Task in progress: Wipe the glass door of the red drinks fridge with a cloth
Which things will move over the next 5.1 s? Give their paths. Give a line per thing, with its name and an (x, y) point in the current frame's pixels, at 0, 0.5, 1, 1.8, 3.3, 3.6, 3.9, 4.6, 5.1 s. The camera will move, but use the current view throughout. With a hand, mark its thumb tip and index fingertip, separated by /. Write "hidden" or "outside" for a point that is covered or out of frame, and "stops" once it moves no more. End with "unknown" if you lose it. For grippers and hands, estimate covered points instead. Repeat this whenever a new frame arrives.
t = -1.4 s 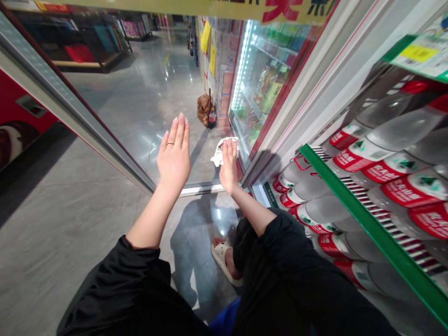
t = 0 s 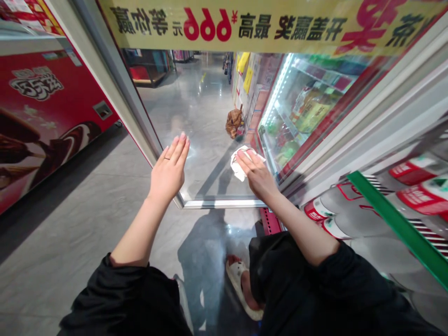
white cloth: (244, 161) (233, 167) (226, 161) (195, 166) (182, 165) (188, 166) (188, 178) stops
left hand: (177, 163)/(188, 140) (177, 162)/(189, 138) (178, 163)/(190, 138) (159, 159)/(163, 138) (148, 170)/(147, 145) (149, 176)/(151, 152) (149, 177)/(150, 150) stops
right hand: (242, 170)/(228, 159) (235, 173)/(221, 163) (228, 168)/(212, 156) (199, 171)/(180, 159) (189, 170)/(165, 161) (195, 173)/(170, 161) (193, 179)/(172, 174) (187, 181)/(173, 173) (190, 184)/(176, 177)

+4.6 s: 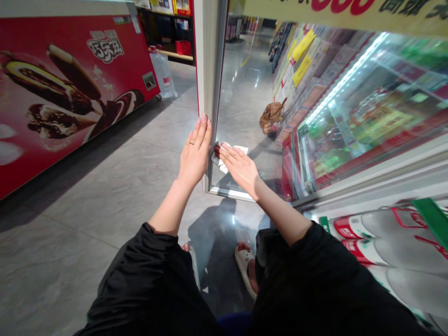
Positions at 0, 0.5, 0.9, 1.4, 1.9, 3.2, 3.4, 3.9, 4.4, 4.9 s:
white cloth: (230, 157) (230, 160) (236, 157) (245, 163) (253, 166) (254, 168) (265, 166) (274, 165) (279, 166) (283, 160)
left hand: (205, 145)/(210, 121) (204, 147)/(211, 121) (209, 147)/(210, 121) (209, 148)/(209, 119) (214, 150)/(214, 122) (238, 154)/(252, 133) (238, 154)/(252, 132) (238, 152)/(252, 129) (243, 150)/(252, 125) (244, 140)/(253, 117)
right hand: (229, 162)/(217, 152) (230, 166)/(217, 156) (239, 163)/(222, 152) (247, 168)/(233, 155) (254, 170)/(239, 159) (260, 172)/(245, 160) (267, 172)/(250, 162) (274, 171)/(260, 159) (280, 172)/(266, 160) (287, 167)/(272, 153)

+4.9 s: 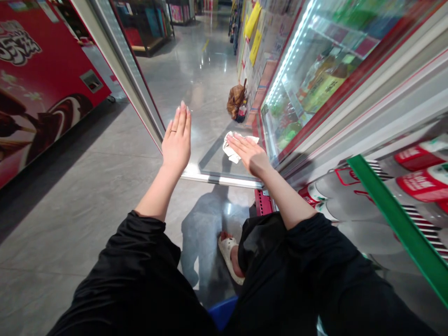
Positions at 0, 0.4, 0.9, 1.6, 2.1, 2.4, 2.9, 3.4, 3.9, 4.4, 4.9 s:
white cloth: (237, 146) (237, 149) (236, 141) (240, 154) (250, 152) (254, 148) (269, 147) (279, 144) (280, 152) (272, 150) (272, 157)
left hand: (186, 133)/(188, 106) (183, 128)/(191, 106) (209, 135)/(220, 116) (217, 135)/(227, 114) (218, 133)/(227, 111) unknown
right hand: (241, 152)/(224, 141) (239, 152)/(225, 142) (240, 147)/(225, 137) (246, 157)/(229, 149) (254, 157)/(238, 148) (258, 155)/(243, 143) (270, 156)/(259, 141) (278, 154)/(276, 136) (276, 158)/(296, 146) (266, 163)/(284, 145) (266, 166)/(276, 152)

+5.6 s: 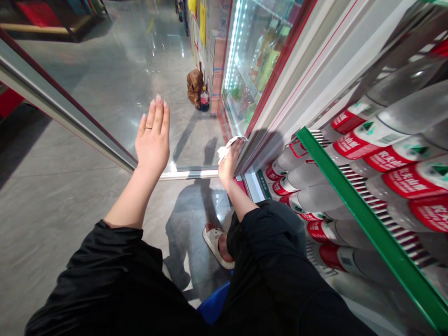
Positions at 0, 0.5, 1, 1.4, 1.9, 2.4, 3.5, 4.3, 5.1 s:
white cloth: (230, 147) (224, 150) (221, 152) (231, 150) (215, 151) (217, 151) (205, 147) (192, 149) (166, 151)
left hand: (163, 131)/(169, 104) (165, 129)/(169, 102) (165, 129)/(169, 102) (165, 129)/(169, 102) (165, 129)/(169, 102) (164, 130)/(169, 104) (154, 134)/(169, 107) (110, 141)/(115, 111) (68, 154)/(61, 122)
right hand: (229, 157)/(238, 137) (227, 160)/(227, 138) (227, 159)/(219, 141) (232, 159)/(245, 140) (221, 161)/(215, 141) (222, 160)/(213, 143) (210, 150)/(193, 143) (197, 153)/(179, 144) (173, 154)/(154, 146)

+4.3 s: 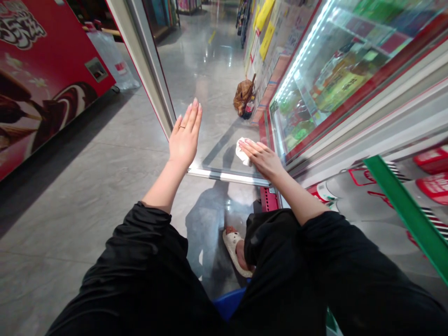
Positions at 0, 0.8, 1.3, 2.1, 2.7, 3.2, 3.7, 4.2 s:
white cloth: (246, 150) (221, 147) (204, 146) (192, 152) (195, 155) (197, 157) (196, 156) (199, 146)
left hand: (191, 129)/(201, 106) (161, 132)/(165, 108) (166, 135)/(167, 108) (162, 148)/(171, 126) (164, 148)/(171, 127) (163, 149)/(170, 126) (163, 150)/(171, 129) (167, 152)/(173, 130)
right hand: (249, 155)/(236, 144) (226, 151)/(213, 140) (210, 152)/(197, 140) (197, 155)/(181, 144) (200, 157)/(186, 150) (201, 158)/(188, 151) (201, 157)/(188, 149) (207, 153)/(192, 141)

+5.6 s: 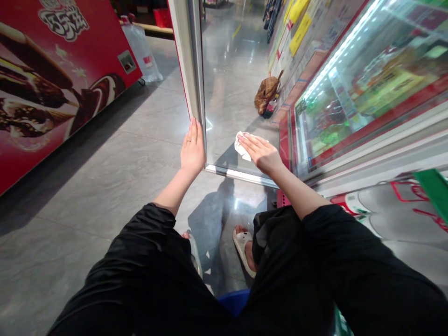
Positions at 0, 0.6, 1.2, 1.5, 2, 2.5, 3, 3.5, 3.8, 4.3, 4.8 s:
white cloth: (244, 146) (249, 148) (251, 149) (250, 150) (255, 151) (263, 150) (268, 150) (272, 150) (274, 149) (280, 150) (284, 152)
left hand: (198, 144)/(199, 122) (198, 146)/(199, 121) (211, 153)/(218, 130) (223, 148)/(236, 124) (225, 146)/(235, 124) (225, 144)/(235, 121) (227, 141)/(235, 118) (231, 138)/(234, 115) (234, 137)/(236, 112) (260, 145)/(273, 122) (263, 145)/(275, 123)
right hand: (248, 151)/(236, 140) (252, 154)/(241, 144) (256, 154)/(244, 141) (257, 155)/(242, 144) (262, 157)/(248, 145) (268, 157)/(255, 144) (271, 156)/(259, 144) (276, 156)/(263, 145) (278, 155)/(266, 143) (282, 155)/(269, 144) (286, 159)/(274, 148)

